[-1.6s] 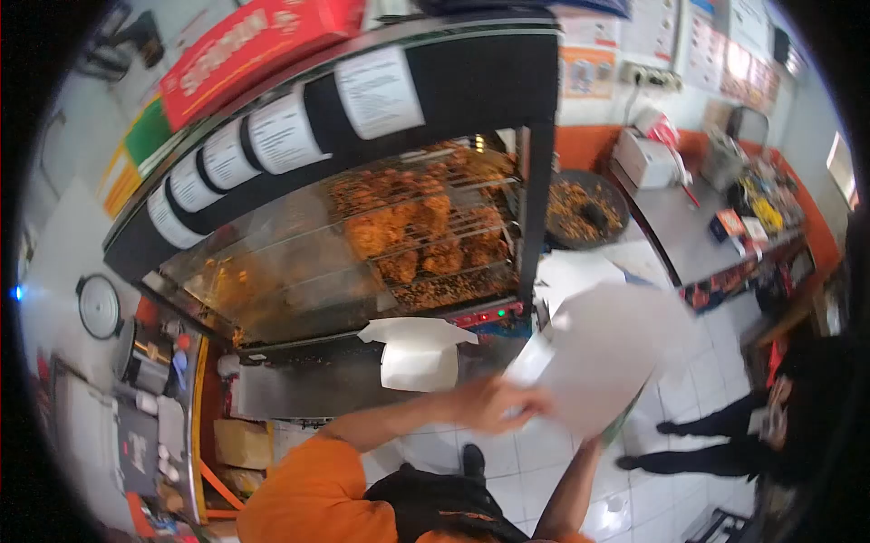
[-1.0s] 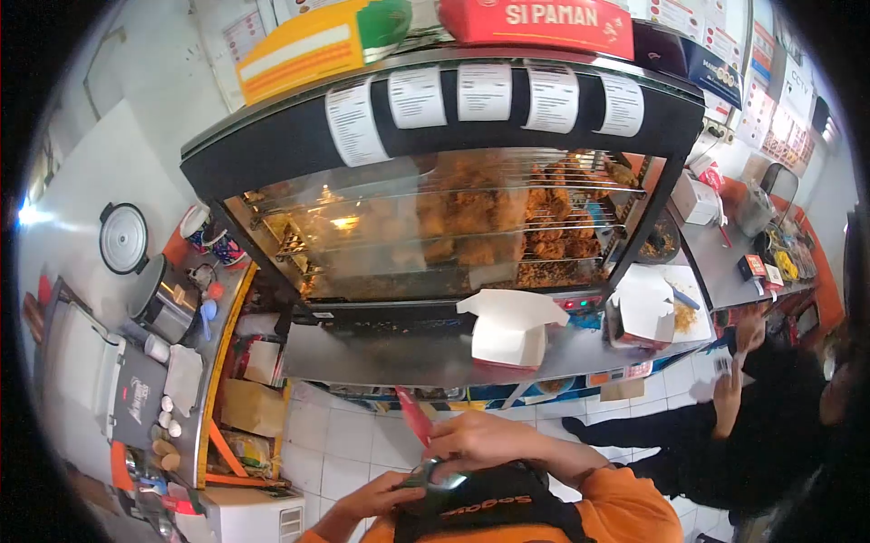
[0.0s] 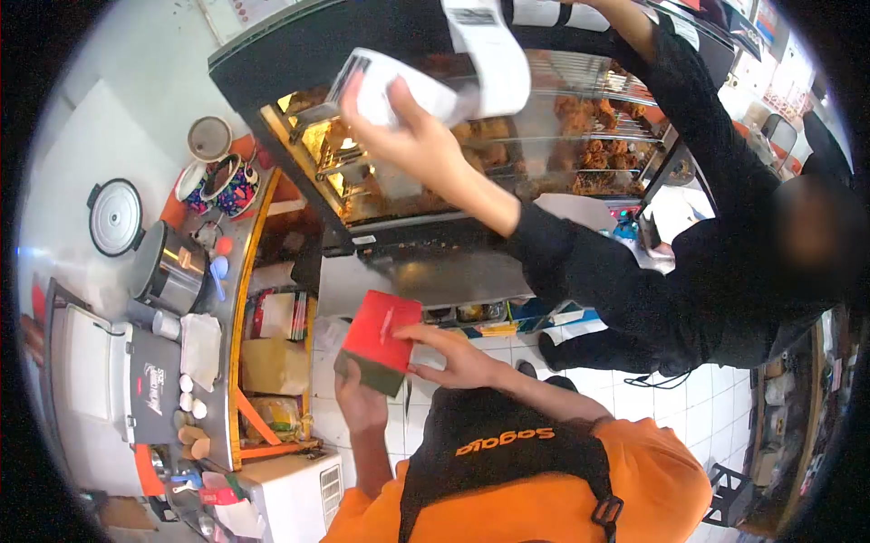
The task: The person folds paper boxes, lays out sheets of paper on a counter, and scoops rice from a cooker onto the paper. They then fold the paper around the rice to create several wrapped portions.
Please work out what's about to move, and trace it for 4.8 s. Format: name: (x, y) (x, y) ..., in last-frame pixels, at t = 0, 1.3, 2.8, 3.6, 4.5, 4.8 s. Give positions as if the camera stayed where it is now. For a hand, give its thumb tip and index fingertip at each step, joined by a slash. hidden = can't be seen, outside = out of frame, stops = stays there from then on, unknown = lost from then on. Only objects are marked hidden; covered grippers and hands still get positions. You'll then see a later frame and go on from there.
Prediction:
red and green paper box: (378, 342) (393, 323) hidden hidden hidden (498, 240)
red and green paper box: hidden hidden (664, 254) (666, 248) (662, 364) (612, 408)
left hand: (347, 360)/(354, 343) (384, 351)/(387, 335) (676, 254)/(675, 245) (677, 235)/(675, 236) (634, 389)/(632, 385) (577, 420)/(587, 418)
right hand: (414, 372)/(400, 328) (399, 374)/(394, 346) (689, 251)/(682, 260) (684, 246)/(681, 262) (712, 368)/(710, 351) (637, 426)/(643, 410)

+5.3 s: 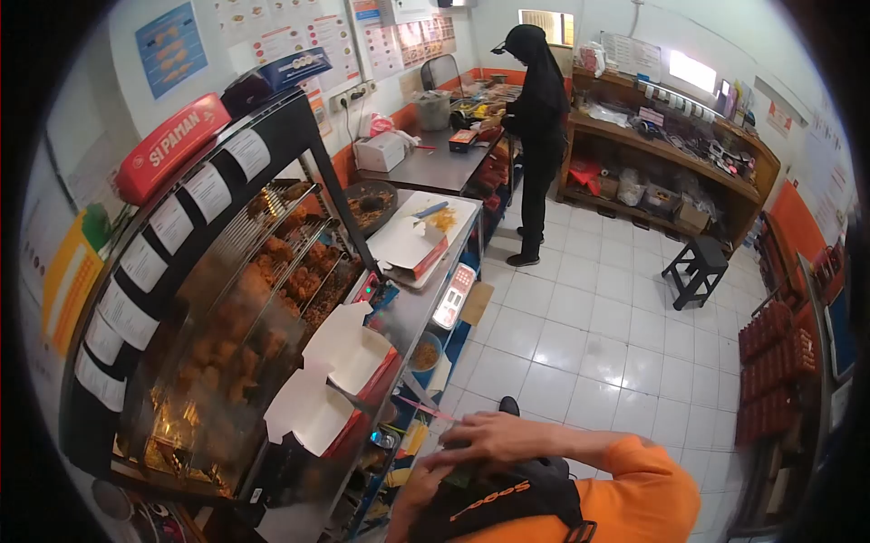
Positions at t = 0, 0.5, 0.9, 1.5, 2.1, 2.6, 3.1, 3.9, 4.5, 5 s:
red and green paper box: (451, 455) (359, 442) (354, 483) (314, 485) (287, 477) stops
red and green paper box: hidden hidden hidden hidden hidden hidden (416, 244) (476, 268) (436, 337) (426, 310)
left hand: (455, 465)/(460, 459) (336, 472)/(337, 456) (322, 490)/(334, 472) (345, 528)/(336, 517) (297, 505)/(293, 487) (422, 267)/(419, 255) (421, 263)/(419, 267) (491, 338)/(493, 326) (474, 365)/(480, 370) (459, 356)/(450, 348)
right hand: (474, 468)/(440, 448) (401, 467)/(379, 443) (382, 498)/(355, 490) (364, 493)/(344, 473) (435, 321)/(430, 324) (455, 278)/(452, 283) (436, 243)/(441, 249) (471, 253)/(462, 253) (464, 339)/(448, 329) (478, 326)/(435, 310)

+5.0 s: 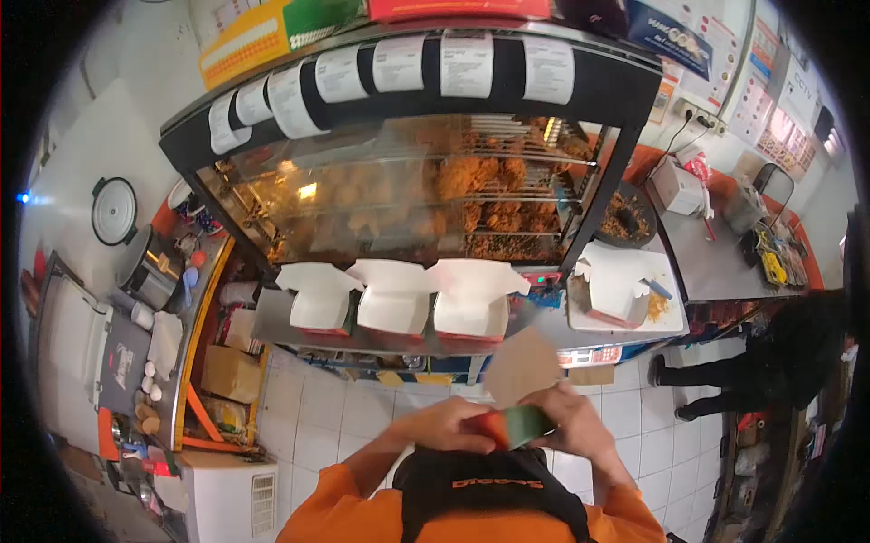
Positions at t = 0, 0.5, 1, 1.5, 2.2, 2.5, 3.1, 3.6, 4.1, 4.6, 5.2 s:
red and green paper box: (517, 400) (570, 339) (615, 342) (594, 317) (545, 310) (545, 310) hidden hidden hidden hidden hidden
left hand: (485, 445)/(496, 427) (541, 339)/(551, 324) (598, 341)/(605, 338) (551, 350)/(557, 349) (362, 530)/(348, 525) (324, 514)/(318, 513) (172, 376)/(169, 372) (165, 360)/(159, 358) (173, 336)/(164, 337) (181, 340)/(172, 333) (199, 352)/(191, 344)
right hand: (530, 445)/(528, 399) (566, 397)/(574, 387) (611, 381)/(609, 372) (625, 359)/(607, 348) (472, 409)/(466, 406) (327, 438)/(331, 433) (177, 305)/(179, 304) (169, 321)/(172, 317) (183, 293)/(184, 288) (256, 337)/(261, 337) (283, 351)/(288, 345)

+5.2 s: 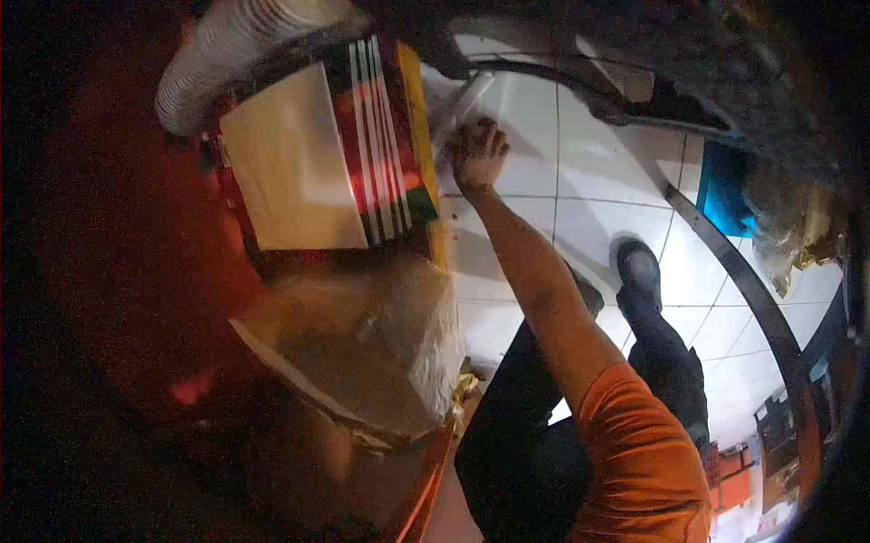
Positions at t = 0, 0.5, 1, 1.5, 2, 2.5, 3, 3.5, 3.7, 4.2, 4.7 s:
wrapping paper with red print: (455, 115) (548, 427) hidden hidden hidden hidden hidden hidden hidden hidden hidden
left hand: (291, 525)/(241, 518) outside outside outside outside unknown
right hand: (454, 147)/(468, 124) (601, 390)/(604, 371) unknown

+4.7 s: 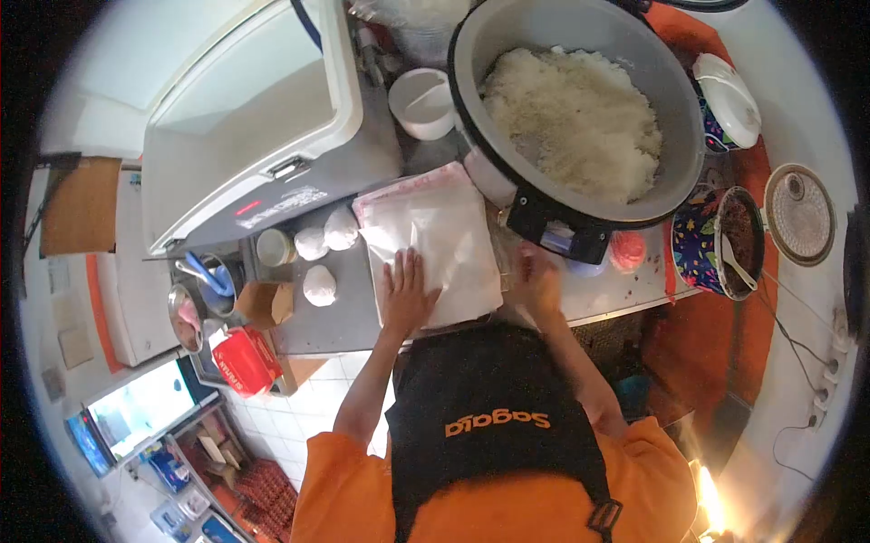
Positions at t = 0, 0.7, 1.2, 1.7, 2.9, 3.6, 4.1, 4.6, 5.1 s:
blue plastic rice scoop: (585, 265) (744, 190) (558, 94) (530, 131) (545, 133) (422, 274) (486, 260) (539, 256) (539, 256)
left hand: (439, 288)/(416, 256) (494, 239)/(476, 197) (564, 216)/(563, 202) (555, 217)/(548, 211) (550, 215)/(526, 196) (431, 314)/(387, 258) (426, 329)/(395, 283) (412, 331)/(415, 313) (407, 325)/(410, 314)
right hand: (513, 264)/(513, 248) (748, 258)/(768, 233) (599, 123)/(603, 118) (582, 190)/(596, 181) (602, 179)/(603, 175) (441, 285)/(459, 268) (495, 277)/(517, 279) (471, 321)/(466, 300) (468, 289)/(469, 286)

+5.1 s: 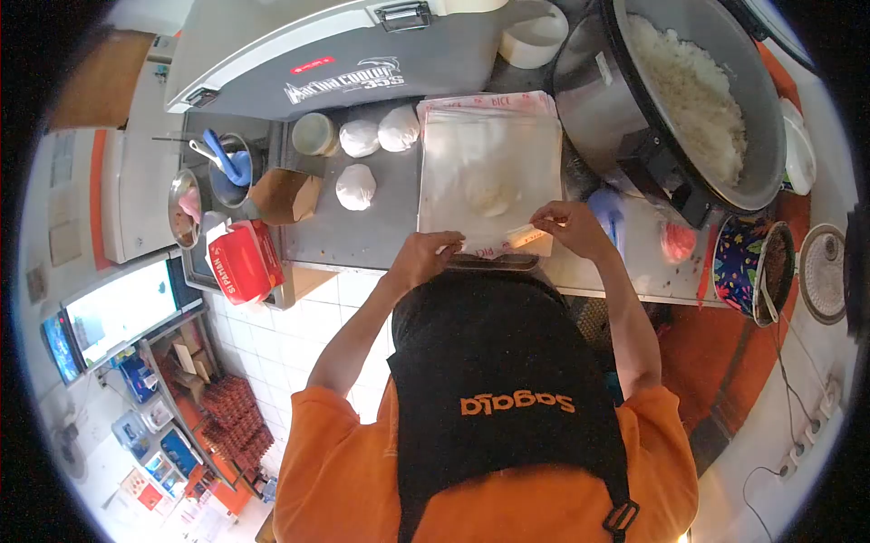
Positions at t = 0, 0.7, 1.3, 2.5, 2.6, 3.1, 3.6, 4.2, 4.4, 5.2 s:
blue plastic rice scoop: (608, 214) (608, 214) (608, 214) (608, 214) (608, 214) (608, 214) (718, 289) (625, 51) (612, 74) (711, 92)
white paper sheet for a rice portion: (489, 187) (487, 191) (495, 202) (489, 188) (484, 196) (410, 211) (402, 157) (414, 151) stops
left hand: (454, 249)/(460, 237) (448, 195)/(448, 175) (492, 209)/(500, 181) (468, 193)/(467, 180) (470, 202)/(471, 189) (432, 208)/(417, 204) (424, 172)/(386, 146) (673, 183)/(611, 43) (668, 179)/(611, 44) (565, 173)/(531, 88)
right hand: (536, 225)/(535, 223) (519, 195)/(528, 186) (531, 206)/(538, 191) (510, 194)/(516, 189) (504, 208)/(511, 201) (540, 234)/(558, 210) (703, 307)/(707, 297) (668, 83)/(672, 81) (651, 114)/(656, 114) (752, 122)/(753, 158)

